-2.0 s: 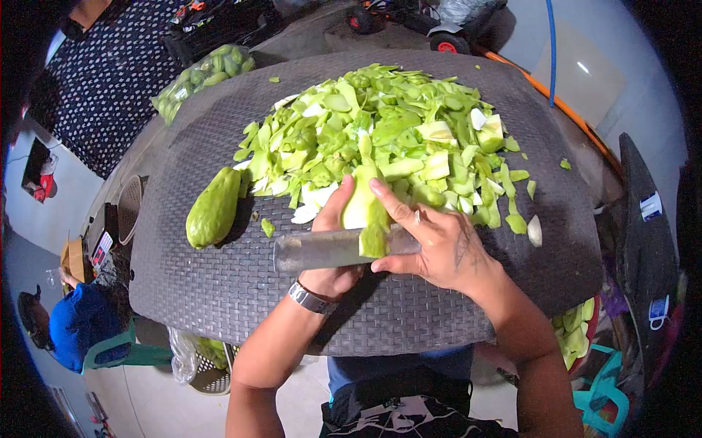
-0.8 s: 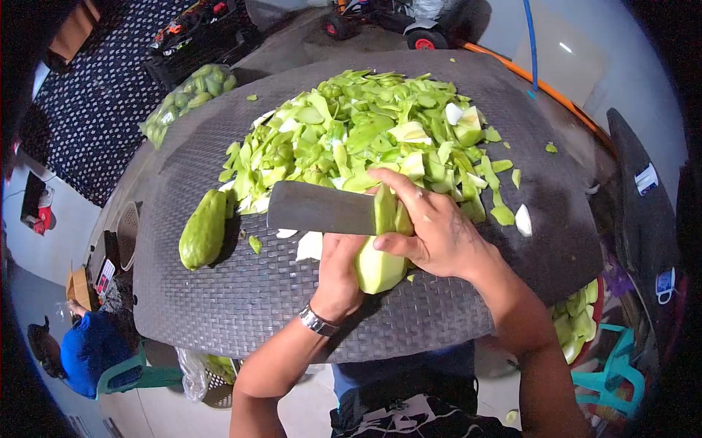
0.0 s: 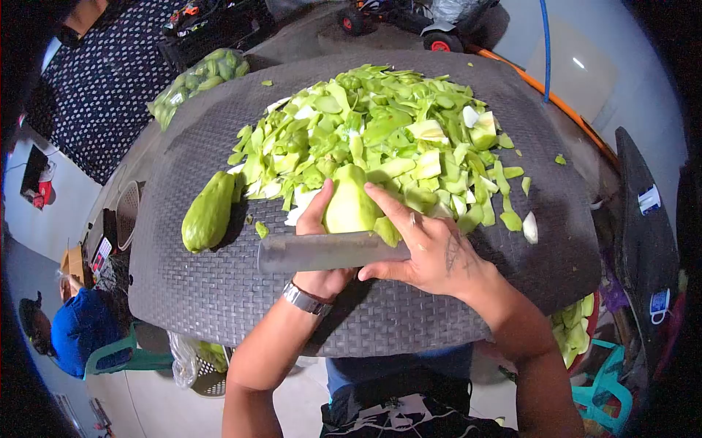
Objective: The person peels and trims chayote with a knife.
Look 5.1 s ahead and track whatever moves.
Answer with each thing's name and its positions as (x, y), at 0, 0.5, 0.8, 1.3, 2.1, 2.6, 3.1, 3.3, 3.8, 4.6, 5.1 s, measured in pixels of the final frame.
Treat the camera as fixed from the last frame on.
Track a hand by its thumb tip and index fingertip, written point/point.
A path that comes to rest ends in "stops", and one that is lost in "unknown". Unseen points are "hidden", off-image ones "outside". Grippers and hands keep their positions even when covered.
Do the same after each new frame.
broad-bladed kitchen knife: (346, 251) (341, 240) (350, 222) (343, 234) (365, 190) (373, 179) (339, 257) (340, 257) (337, 250) (421, 148) (320, 257)
peeled pale green chayote: (351, 208) (351, 204) (360, 200) (357, 206) (370, 233) (358, 217) (360, 213) (359, 212) (364, 207) (354, 218) (355, 214)
left hand: (326, 180)/(365, 176) (323, 185)/(360, 180) (332, 182)/(370, 180) (336, 182)/(368, 179) (357, 201)/(378, 189) (337, 181)/(359, 179) (337, 182)/(377, 176) (338, 184)/(373, 178) (335, 185)/(366, 182) (316, 176)/(361, 183) (333, 180)/(374, 184)
right hand: (366, 277)/(379, 182) (376, 264)/(366, 192) (384, 252)/(398, 153) (382, 261)/(374, 182) (390, 220)/(405, 188) (397, 210)/(412, 185) (363, 283)/(381, 177) (366, 280)/(375, 188) (369, 276)/(389, 170) (442, 169)/(434, 180) (365, 282)/(379, 198)

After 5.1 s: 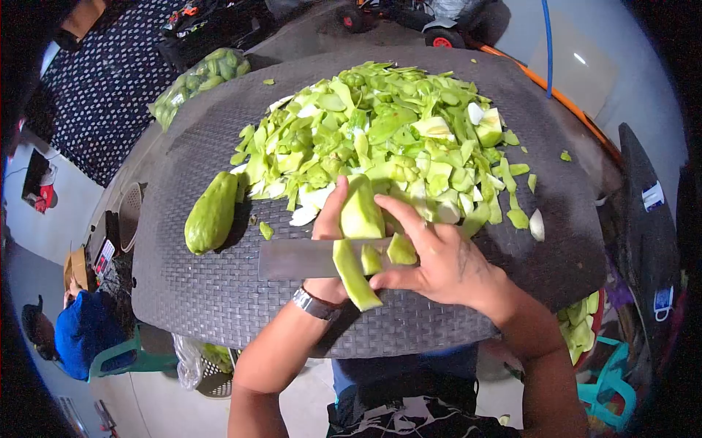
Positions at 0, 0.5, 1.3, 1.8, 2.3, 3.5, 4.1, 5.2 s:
broad-bladed kitchen knife: (327, 258) (329, 245) (349, 216) (352, 223) (464, 149) (336, 268) (337, 264) (337, 260)
peeled pale green chayote: (362, 214) (358, 209) (382, 231) (379, 233) (361, 209) stops
left hand: (339, 179)/(381, 182) (332, 184)/(376, 183) (349, 188)/(385, 188) (347, 189)/(389, 191) (333, 186)/(373, 181) (336, 194)/(379, 185) (334, 187)/(371, 181) (331, 188)/(367, 175)
right hand: (373, 283)/(387, 197) (379, 273)/(370, 201) (390, 257)/(401, 164) (394, 256)/(403, 165) (488, 135)/(441, 166) (370, 296)/(379, 197) (369, 290)/(373, 200) (375, 281)/(365, 206)

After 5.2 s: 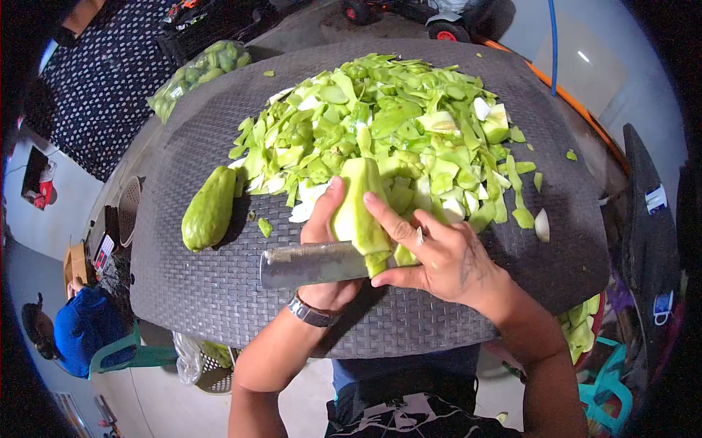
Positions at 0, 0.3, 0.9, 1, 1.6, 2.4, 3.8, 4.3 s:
broad-bladed kitchen knife: (338, 262) (340, 240) (385, 166) (416, 157) (353, 231) (396, 166) (367, 211) (425, 157)
peeled pale green chayote: (359, 208) (367, 205) (393, 234) (376, 216) (383, 206) (371, 214) (394, 245) (370, 213)
left hand: (332, 185)/(370, 172) (338, 182)/(378, 175) (364, 196)/(403, 196) (346, 181)/(389, 182) (354, 188)/(381, 180) (347, 179)/(379, 179) (371, 203)/(388, 191) (346, 177)/(380, 184)
right hand: (378, 283)/(368, 205) (382, 276)/(380, 193) (414, 208)/(424, 163) (424, 192)/(428, 194) (383, 260)/(414, 158) (424, 196)/(442, 165) (398, 244)/(415, 165) (441, 182)/(470, 158)

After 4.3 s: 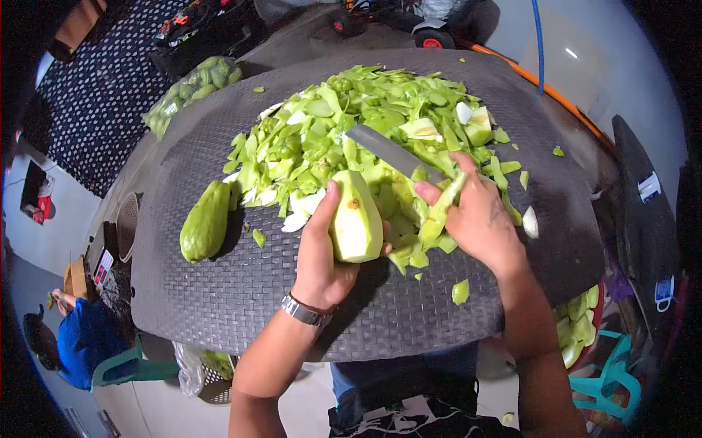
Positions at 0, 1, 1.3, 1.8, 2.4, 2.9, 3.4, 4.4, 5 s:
broad-bladed kitchen knife: (406, 163) (333, 270) (342, 242) (438, 145) (419, 169) (393, 179) (395, 175) (364, 186) (358, 202)
peeled pale green chayote: (355, 219) (362, 217) (371, 215) (353, 217) (358, 217) (358, 218) (366, 217) (364, 212) (362, 212)
left hand: (330, 186)/(365, 192) (332, 191)/(367, 189) (341, 194)/(374, 194) (331, 185)/(362, 189) (340, 190)/(368, 188) (341, 196)/(370, 192) (380, 232)/(371, 193) (384, 228)/(374, 192) (385, 228)/(370, 193)
right hand: (421, 186)/(451, 162) (370, 290)/(385, 180) (380, 271)/(397, 168) (440, 178)/(442, 174) (432, 195)/(430, 198) (418, 209)/(414, 195) (418, 201)/(428, 209) (414, 220)/(409, 206) (419, 236)/(403, 214)

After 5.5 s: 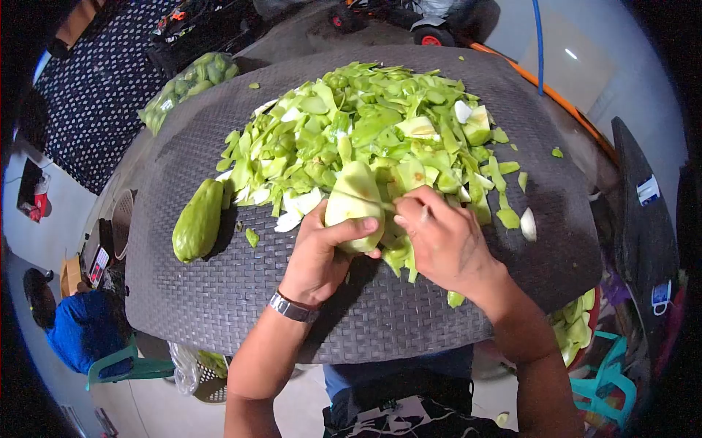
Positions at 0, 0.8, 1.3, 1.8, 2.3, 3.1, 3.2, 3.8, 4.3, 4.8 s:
broad-bladed kitchen knife: (364, 199) (375, 189) (422, 149) (387, 184) (426, 153) (354, 196) (347, 221) (371, 300) (384, 330) (361, 332)
peeled pale green chayote: (355, 206) (359, 226) (358, 220) (376, 233) (355, 224) (331, 221) (337, 229) (373, 287) (386, 315) (383, 309)
left hand: (374, 222)/(369, 194) (385, 247)/(374, 198) (361, 203)/(368, 191) (357, 191)/(379, 197) (339, 185)/(363, 198) (306, 191)/(326, 183) (307, 198)/(332, 187) (340, 237)/(360, 230) (346, 263)/(363, 258) (353, 253)/(375, 258)
right hand: (408, 231)/(400, 209) (402, 222)/(414, 220) (426, 182)/(429, 182) (385, 238)/(420, 220) (424, 194)/(421, 200) (375, 252)/(384, 233) (379, 275)/(383, 235) (406, 349)/(404, 260) (422, 374)/(404, 289) (406, 377)/(425, 277)

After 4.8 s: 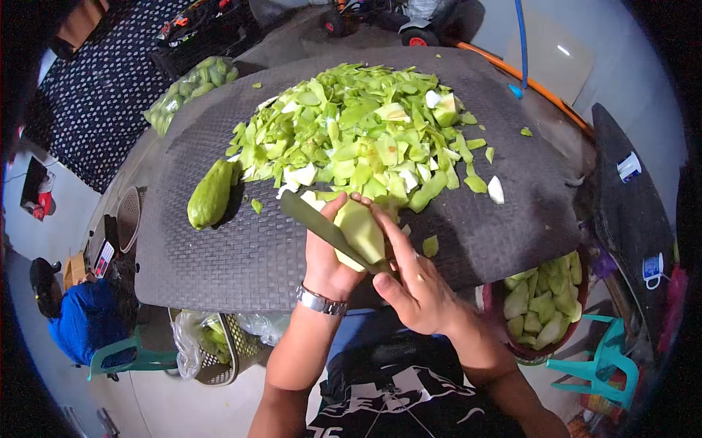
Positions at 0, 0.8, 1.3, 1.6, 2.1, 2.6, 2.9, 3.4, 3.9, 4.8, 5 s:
broad-bladed kitchen knife: (340, 241) (380, 227) (371, 237) (362, 240) (370, 244) (390, 238) (376, 245) (387, 234) (400, 115) (402, 126) (368, 182)
peeled pale green chayote: (359, 233) (371, 229) (362, 241) (358, 243) (367, 245) (385, 243) (372, 246) (340, 232) (346, 276) (330, 208) (343, 208)
left hand: (337, 198)/(354, 199) (283, 206)/(297, 192) (354, 263)/(337, 225) (351, 266)/(331, 234) (376, 266)/(353, 229) (396, 261)/(390, 226) (395, 259)/(372, 219) (353, 248)/(335, 221) (362, 298)/(327, 251) (300, 183)/(337, 179) (321, 183)/(337, 176)
right hand: (376, 278)/(387, 202) (392, 262)/(402, 232) (398, 254)/(399, 239) (402, 252)/(394, 236) (404, 254)/(405, 228) (415, 254)/(407, 234) (412, 262)/(405, 250) (412, 249)/(428, 244) (425, 137)/(432, 134) (407, 148)/(402, 151) (385, 220)/(407, 194)

